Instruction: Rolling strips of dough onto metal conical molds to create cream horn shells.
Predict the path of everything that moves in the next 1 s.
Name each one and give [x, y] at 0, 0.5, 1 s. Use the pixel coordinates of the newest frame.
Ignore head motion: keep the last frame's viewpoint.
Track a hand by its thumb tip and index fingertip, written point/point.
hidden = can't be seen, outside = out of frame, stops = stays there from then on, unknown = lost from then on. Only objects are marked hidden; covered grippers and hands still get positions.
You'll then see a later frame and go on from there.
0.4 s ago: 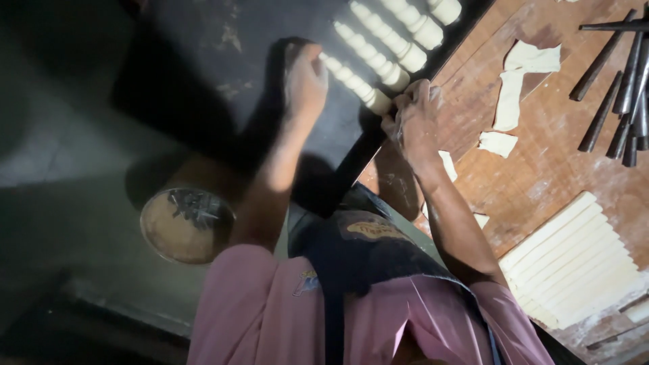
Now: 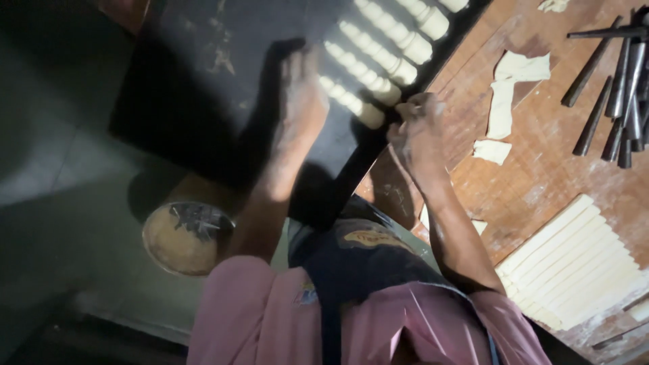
left hand: [313, 76]/[314, 55] [322, 84]/[330, 57] [350, 82]/[357, 63]
right hand: [393, 127]/[398, 113] [397, 120]/[399, 113] [551, 130]/[571, 127]

